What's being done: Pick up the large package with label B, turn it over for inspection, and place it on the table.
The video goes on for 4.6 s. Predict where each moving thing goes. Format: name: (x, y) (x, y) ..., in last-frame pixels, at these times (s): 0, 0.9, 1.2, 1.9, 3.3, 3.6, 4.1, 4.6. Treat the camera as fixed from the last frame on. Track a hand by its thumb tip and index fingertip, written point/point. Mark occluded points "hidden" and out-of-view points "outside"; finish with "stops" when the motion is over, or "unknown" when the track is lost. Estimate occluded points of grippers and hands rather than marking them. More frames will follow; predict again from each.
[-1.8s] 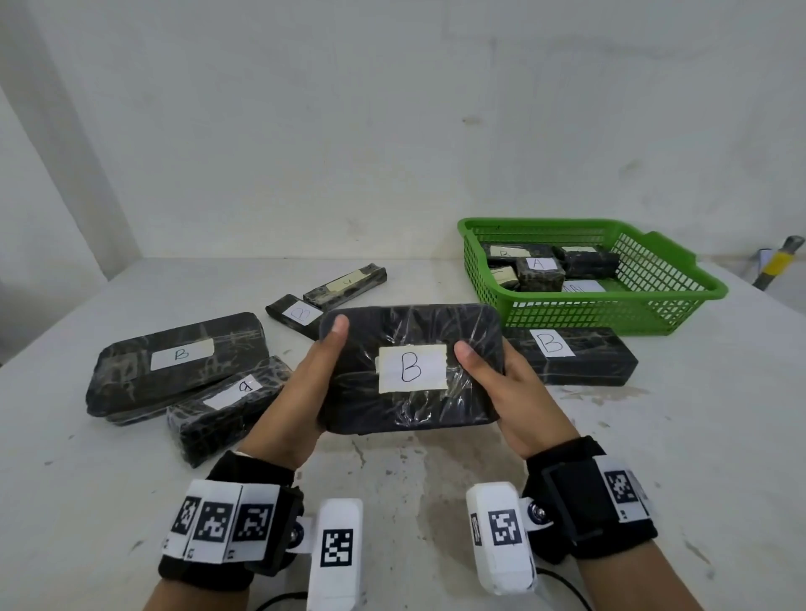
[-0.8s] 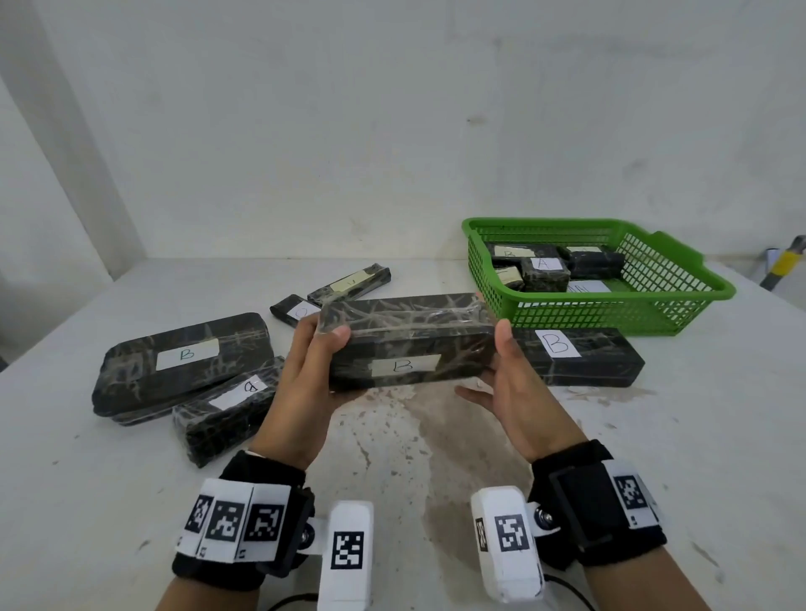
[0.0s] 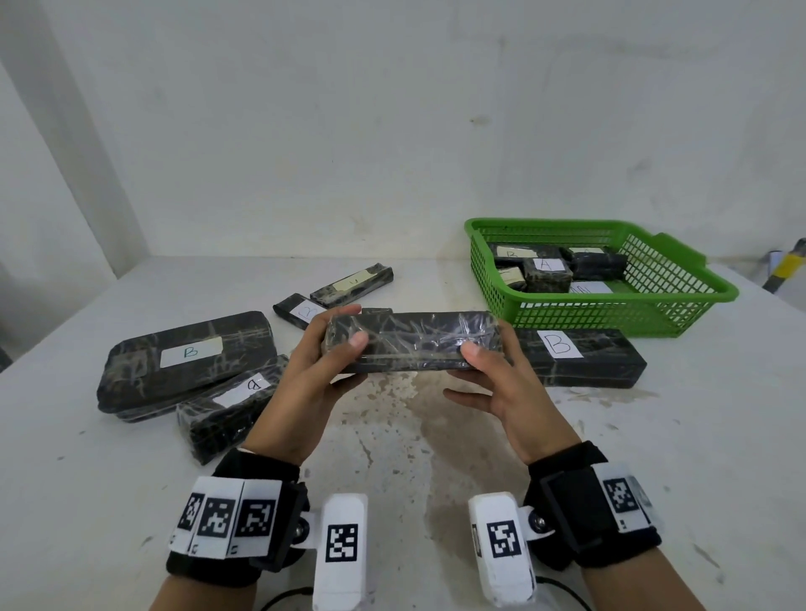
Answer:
large black wrapped package labeled B: (412, 341) (410, 350) (418, 356) (419, 360) (413, 353) (413, 355) (416, 335) (417, 336)
left hand: (376, 341)/(367, 309) (368, 342)/(359, 323) (373, 340)/(365, 327) (381, 342)/(364, 326) (379, 366)/(358, 321) (382, 368)/(362, 322) (359, 331)/(336, 298) (353, 330)/(368, 313)
right hand: (456, 347)/(483, 313) (459, 348)/(463, 319) (480, 336)/(469, 325) (462, 346)/(467, 319) (440, 386)/(461, 312) (467, 341)/(460, 312) (457, 355)/(489, 298) (479, 327)/(466, 321)

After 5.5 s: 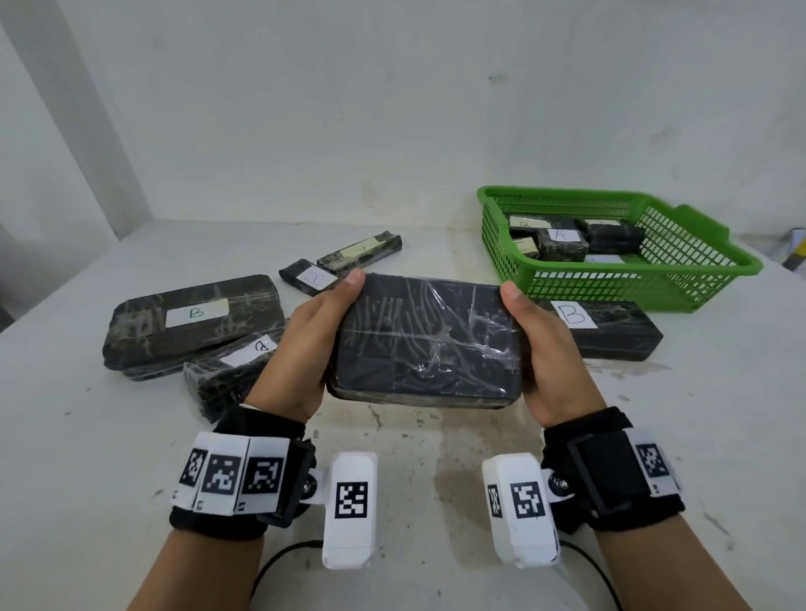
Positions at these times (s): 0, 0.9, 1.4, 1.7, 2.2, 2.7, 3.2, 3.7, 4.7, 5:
large black wrapped package labeled B: (427, 340) (430, 349) (430, 348) (428, 344) (427, 327) (426, 326) (437, 310) (426, 303) (438, 325) (438, 328)
left hand: (360, 269)/(395, 292) (395, 280)/(393, 298) (404, 314)/(390, 302) (392, 310)/(390, 304) (386, 311)/(389, 294) (394, 313)/(383, 289) (373, 275)/(378, 267) (364, 284)/(365, 279) (398, 276)/(382, 282) (406, 286)/(385, 287)
right hand: (507, 288)/(468, 297) (481, 304)/(466, 308) (466, 322)/(463, 311) (458, 342)/(471, 304) (463, 337)/(477, 288) (463, 343)/(482, 280) (494, 314)/(509, 260) (508, 281)/(476, 282) (513, 267)/(501, 283) (508, 273)/(498, 284)

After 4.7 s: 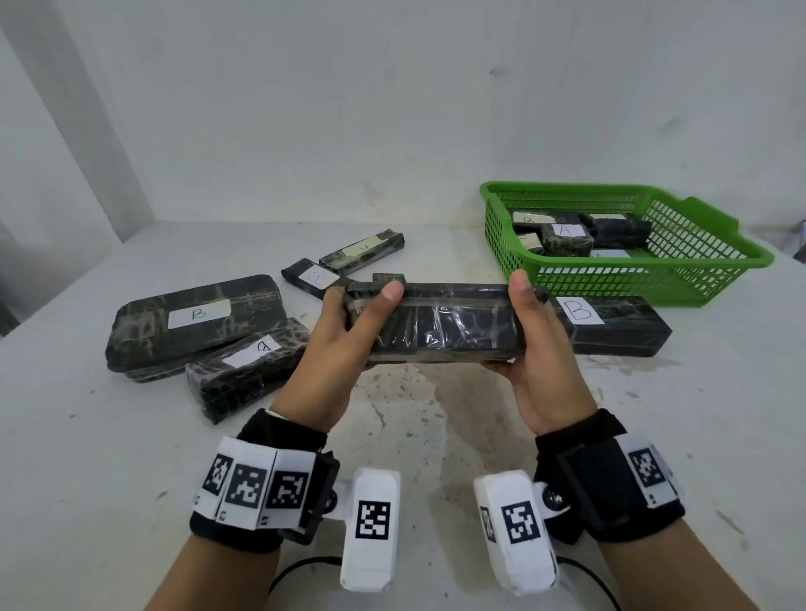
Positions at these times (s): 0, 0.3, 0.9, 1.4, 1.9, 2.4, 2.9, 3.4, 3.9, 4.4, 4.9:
large black wrapped package labeled B: (441, 322) (442, 326) (439, 316) (433, 320) (434, 322) (434, 318) (432, 314) (423, 291) (448, 302) (443, 312) (447, 315)
left hand: (399, 274)/(383, 280) (408, 284)/(387, 286) (416, 304)/(373, 275) (423, 318)/(378, 289) (405, 296)/(371, 285) (361, 261)/(380, 277) (359, 270)/(376, 274) (330, 263)/(371, 268) (381, 283)/(352, 248) (408, 316)/(411, 288) (414, 319)/(412, 291)
right hand: (517, 263)/(504, 279) (511, 269)/(501, 281) (476, 296)/(486, 284) (448, 330)/(483, 284) (475, 302)/(495, 273) (500, 276)/(493, 264) (533, 272)/(484, 273) (540, 272)/(465, 283) (489, 302)/(487, 275) (532, 280)/(476, 275) (474, 298)/(487, 293)

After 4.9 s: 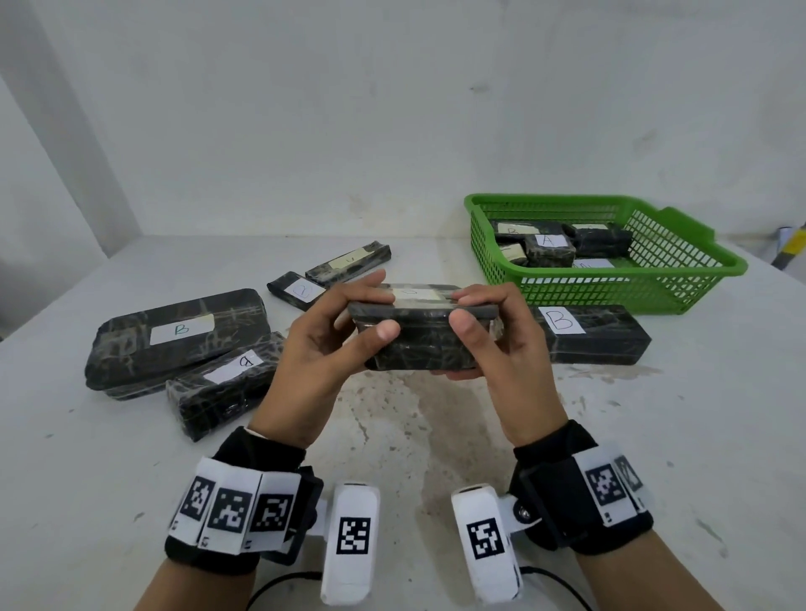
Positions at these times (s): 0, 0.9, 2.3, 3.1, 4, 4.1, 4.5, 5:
large black wrapped package labeled B: (423, 329) (414, 328) (397, 291) (419, 283) (417, 322) (418, 322) (424, 330) (422, 329)
left hand: (390, 333)/(390, 305) (379, 324)/(379, 301) (350, 287)/(360, 270) (324, 282)/(335, 279) (379, 318)/(385, 297) stops
right hand: (449, 311)/(464, 306) (429, 341)/(453, 297) (494, 283)/(487, 256) (512, 292)/(485, 289) (455, 301)/(455, 285) (456, 305)/(456, 291) (459, 294)/(458, 305) (449, 317)/(458, 308)

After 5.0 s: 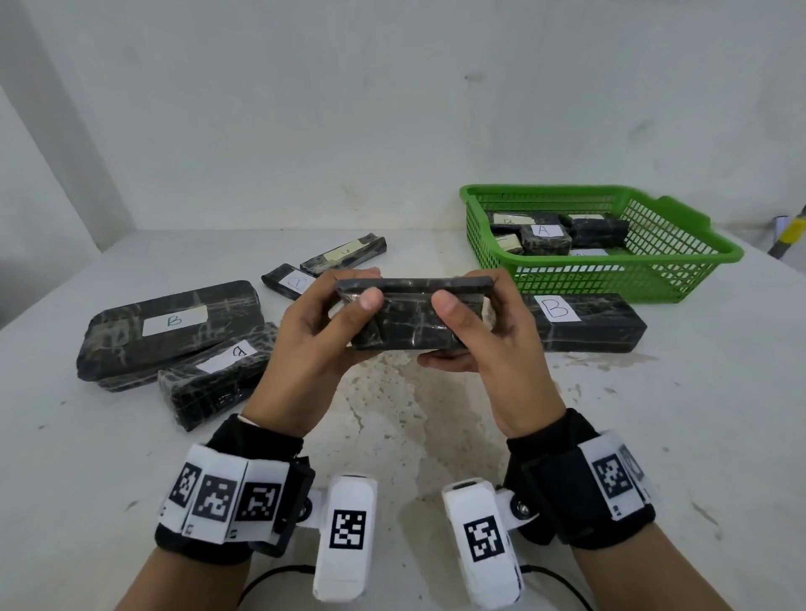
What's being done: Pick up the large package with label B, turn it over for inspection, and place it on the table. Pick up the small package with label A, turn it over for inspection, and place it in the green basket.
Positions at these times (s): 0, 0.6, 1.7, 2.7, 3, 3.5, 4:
large black wrapped package labeled B: (414, 314) (410, 311) (394, 304) (705, 308) (730, 333) (695, 335) (693, 337)
left hand: (374, 299)/(382, 281) (382, 311)/(379, 285) (386, 316)/(366, 294) (446, 325)/(457, 330) (473, 361)/(480, 367) (478, 387)/(487, 392) (480, 393)/(489, 395)
right hand: (441, 300)/(452, 293) (422, 313)/(444, 284) (433, 289)/(450, 269) (787, 327)/(776, 323) (803, 350)/(798, 346) (758, 354)/(763, 356) (757, 339)/(769, 370)

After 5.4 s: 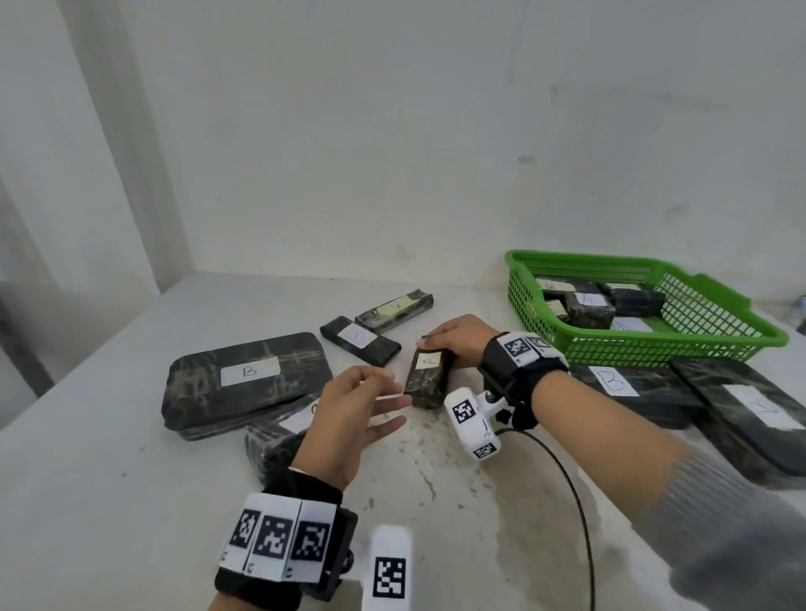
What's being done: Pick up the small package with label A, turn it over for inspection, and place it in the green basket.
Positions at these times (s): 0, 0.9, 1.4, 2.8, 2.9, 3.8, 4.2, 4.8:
small black wrapped package labeled A: (428, 375) (469, 404) (472, 414) (471, 431) (471, 431) (469, 404) stops
left hand: (390, 373)/(395, 379) (445, 404)/(457, 384) (441, 395)/(460, 392) (462, 408)/(460, 419) (459, 412)/(458, 418) (453, 414)/(453, 381) (453, 409)/(454, 379) (447, 407)/(452, 375)
right hand: (415, 346)/(422, 345) (504, 392)/(489, 381) (515, 390)/(498, 405) (480, 406)/(498, 427) (481, 407)/(498, 427) (500, 408)/(481, 385) (505, 403)/(482, 374) (495, 413)/(485, 387)

